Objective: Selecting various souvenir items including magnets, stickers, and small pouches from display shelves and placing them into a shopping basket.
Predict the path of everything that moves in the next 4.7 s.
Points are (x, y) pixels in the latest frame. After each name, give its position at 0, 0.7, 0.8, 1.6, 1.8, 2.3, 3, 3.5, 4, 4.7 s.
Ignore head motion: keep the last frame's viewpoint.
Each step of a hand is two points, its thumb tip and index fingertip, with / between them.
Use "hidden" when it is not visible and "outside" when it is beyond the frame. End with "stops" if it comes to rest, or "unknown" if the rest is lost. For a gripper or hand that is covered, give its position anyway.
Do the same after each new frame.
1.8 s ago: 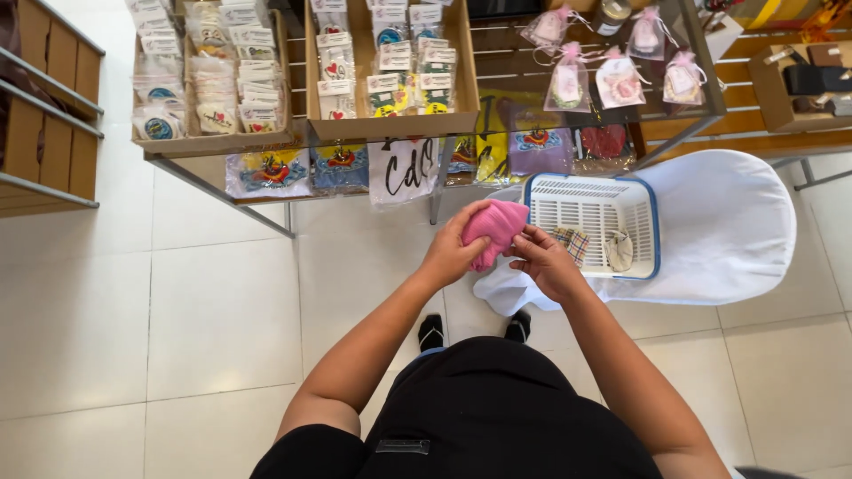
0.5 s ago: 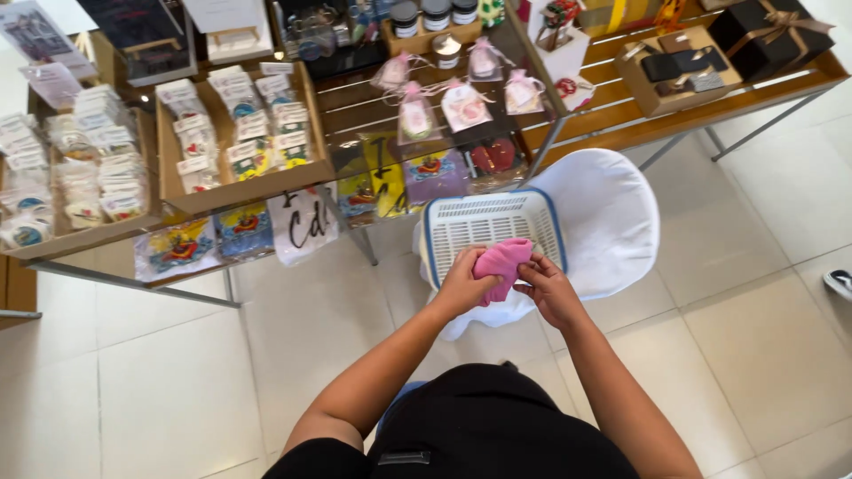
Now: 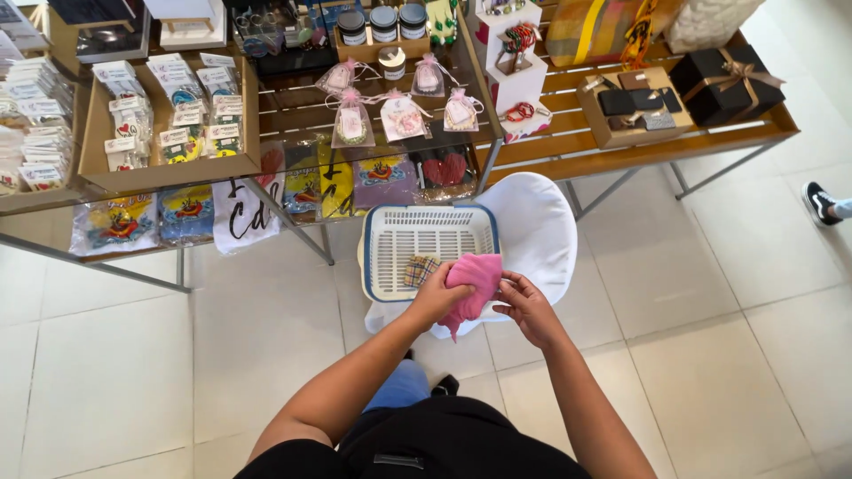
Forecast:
pink fabric pouch: (473, 286) (518, 216) (517, 208) (552, 244) (555, 276) (583, 312) (589, 317) (527, 358) (419, 391) (297, 361)
chair with white cover: (522, 246) (522, 246) (522, 246) (522, 246) (527, 250) (534, 267) (529, 271) (483, 297) (406, 326) (314, 300)
white basket with blue rim: (430, 253) (430, 253) (430, 253) (430, 253) (430, 253) (440, 297) (436, 295) (392, 324) (318, 343) (229, 332)
left hand: (477, 293)/(468, 268) (525, 222)/(513, 199) (520, 214)/(507, 192) (555, 254)/(517, 234) (559, 284)/(520, 264) (583, 323)/(584, 302) (614, 325)/(592, 310) (553, 371)/(536, 353) (445, 402)/(427, 387) (329, 368)/(306, 357)
right hand: (501, 283)/(497, 272) (544, 220)/(542, 213) (546, 211)/(544, 203) (561, 208)/(558, 208) (557, 222)/(560, 217) (573, 277)/(566, 263) (573, 284)/(562, 270) (517, 325)/(510, 309) (425, 346)/(423, 335) (313, 318)/(321, 313)

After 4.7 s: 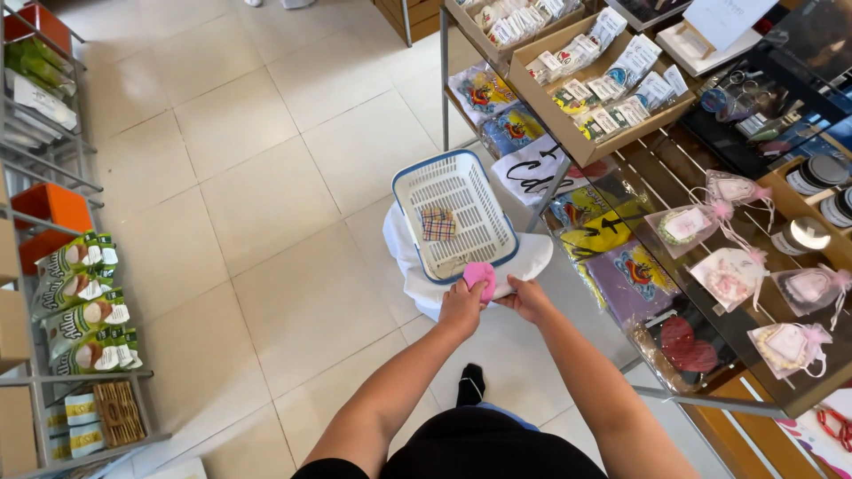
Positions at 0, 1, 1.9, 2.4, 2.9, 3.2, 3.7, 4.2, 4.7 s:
pink fabric pouch: (479, 278) (463, 180) (434, 129) (395, 62) outside outside outside outside outside
chair with white cover: (513, 263) (489, 168) (481, 126) (456, 131) stops
white basket with blue rim: (454, 216) (433, 155) (432, 117) stops
left hand: (486, 306)/(485, 284) (463, 204)/(467, 181) (427, 144)/(440, 133) (379, 71)/(397, 52) outside outside outside outside outside
right hand: (513, 272)/(515, 276) (494, 178)/(507, 187) (475, 129)/(493, 144) (411, 71)/(429, 64) (358, 16)/(358, 25) outside outside outside outside

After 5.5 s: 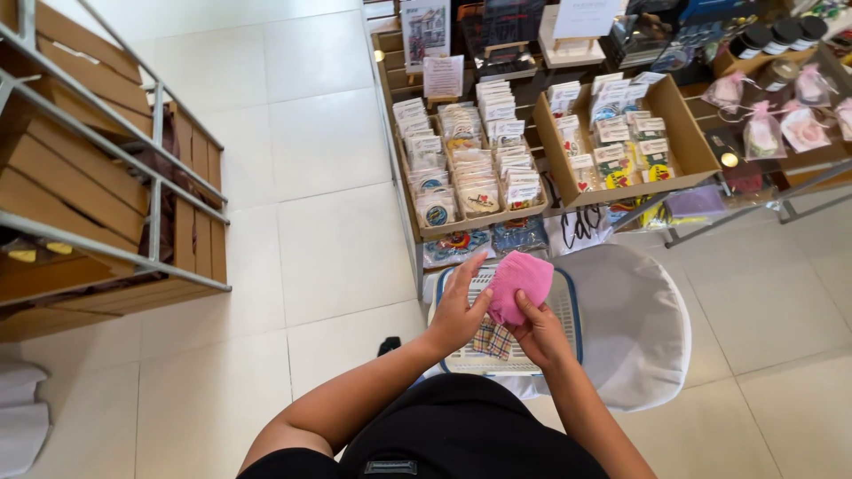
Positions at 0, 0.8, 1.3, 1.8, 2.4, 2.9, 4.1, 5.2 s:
pink fabric pouch: (519, 285) (459, 247) (418, 234) (434, 226) (474, 239) (454, 193) (390, 133) (395, 146)
left hand: (489, 291)/(487, 251) (432, 262)/(446, 224) (392, 233)/(406, 198) (409, 230)/(419, 192) (460, 250)/(464, 206) (451, 198)/(452, 157) (396, 145)/(393, 116) (403, 160)/(392, 132)
right hand: (520, 292)/(518, 290) (449, 264)/(460, 262) (408, 260)/(421, 248) (421, 251)/(434, 239) (464, 263)/(473, 248) (447, 217)/(459, 205) (428, 217)/(426, 195) (442, 205)/(440, 186)

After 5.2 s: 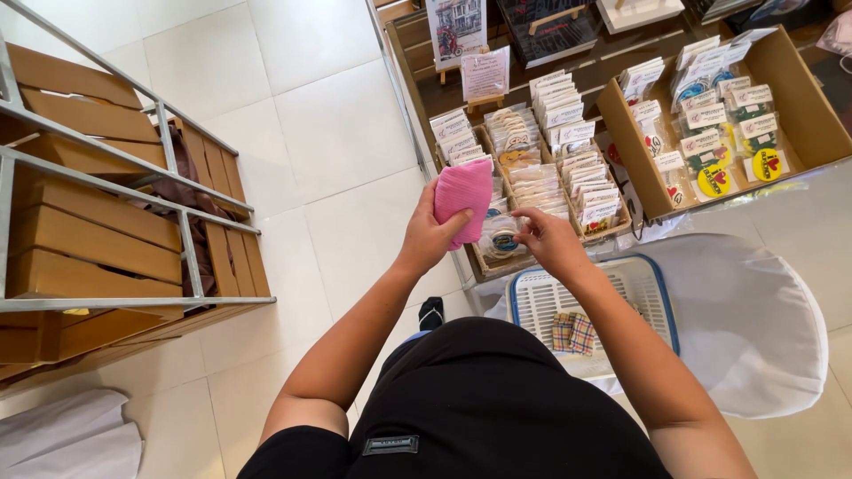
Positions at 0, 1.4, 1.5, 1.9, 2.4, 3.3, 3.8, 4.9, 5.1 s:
pink fabric pouch: (463, 198) (464, 193) (462, 191) (457, 192) (466, 191) (438, 174) (453, 187) (468, 253) (503, 280)
bunch of packaged round blue magnets: (503, 239) (503, 231) (502, 229) (509, 226) (496, 242) (499, 248) (500, 247) (561, 222) (602, 270)
left hand: (478, 217)/(456, 178) (477, 210)/(458, 169) (475, 209)/(455, 168) (470, 207)/(451, 168) (478, 208)/(459, 166) (454, 190)/(432, 154) (467, 204)/(447, 165) (484, 268)/(453, 236) (522, 300)/(495, 258)
right hand: (517, 240)/(512, 218) (510, 230)/(502, 218) (507, 229)/(504, 214) (515, 231)/(516, 205) (511, 244)/(511, 228) (501, 257)/(494, 228) (502, 261)/(503, 214) (548, 238)/(576, 211) (589, 275)/(607, 259)

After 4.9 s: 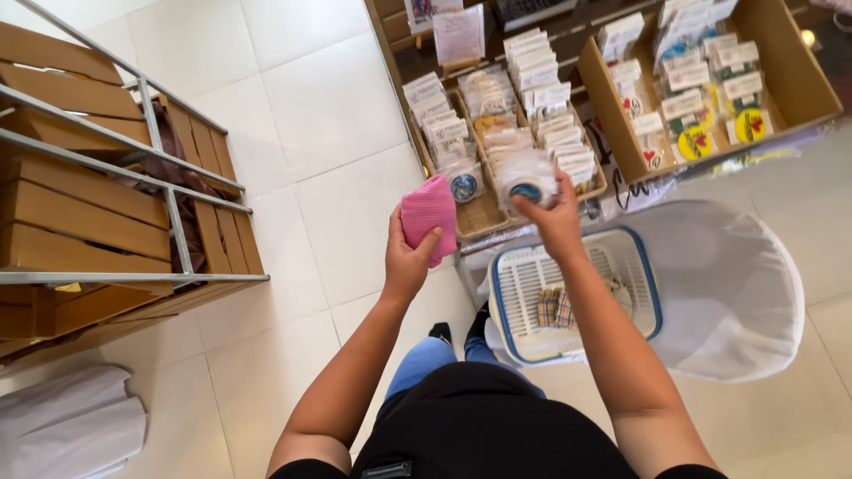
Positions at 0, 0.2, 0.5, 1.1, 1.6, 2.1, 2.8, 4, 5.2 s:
pink fabric pouch: (429, 218) (466, 237) (504, 288) (512, 292) (525, 292) (508, 287) (532, 260) (503, 298) (503, 330)
white basket with blue rim: (575, 295) (575, 295) (575, 295) (575, 295) (575, 295) (586, 279) (585, 283) (581, 301) (563, 284)
bunch of packaged round blue magnets: (526, 186) (566, 232) (588, 304) (607, 319) (608, 327) (603, 325) (595, 319) (607, 317) (597, 279)
left hand: (444, 232)/(414, 201) (480, 263)/(456, 223) (506, 321)/(491, 279) (536, 320)/(521, 293) (566, 301)/(553, 283) (548, 301)/(540, 284) (550, 264)/(554, 248) (539, 315)/(528, 302) (539, 336)/(527, 327)
right hand: (512, 202)/(540, 174) (551, 239)/(570, 222) (575, 312)/(592, 302) (601, 328)/(612, 316) (609, 328)/(619, 320) (605, 326)/(616, 321) (592, 310)/(612, 319) (605, 325)/(622, 311) (601, 292)/(604, 271)

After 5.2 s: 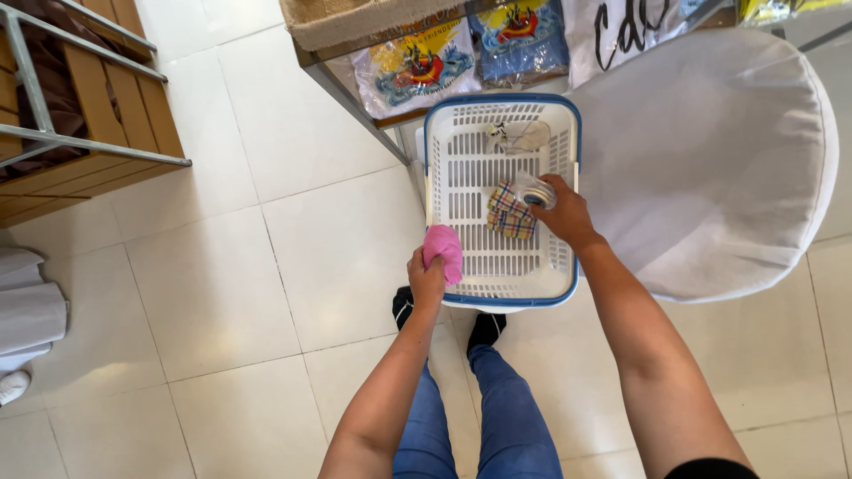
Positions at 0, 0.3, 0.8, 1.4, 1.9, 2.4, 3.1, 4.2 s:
pink fabric pouch: (443, 251) (445, 246) (438, 220) (486, 248) (525, 263) (513, 259) stops
plaid pouch: (511, 213) (511, 213) (511, 213) (516, 207) (524, 179) (524, 179) hidden hidden
bunch of packaged round blue magnets: (535, 194) (533, 199) (470, 253) stops
left hand: (442, 258)/(433, 246) (441, 267)/(433, 247) (430, 239)/(425, 216) (477, 260)/(472, 239) (521, 275)/(519, 256) (473, 307)/(473, 301) (148, 346)/(160, 327) outside
right hand: (531, 209)/(540, 183) (528, 216)/(544, 187) (463, 266)/(480, 241) (504, 231)/(505, 212) (533, 230)/(528, 214) (508, 297)/(501, 279) (337, 275)/(343, 245) outside

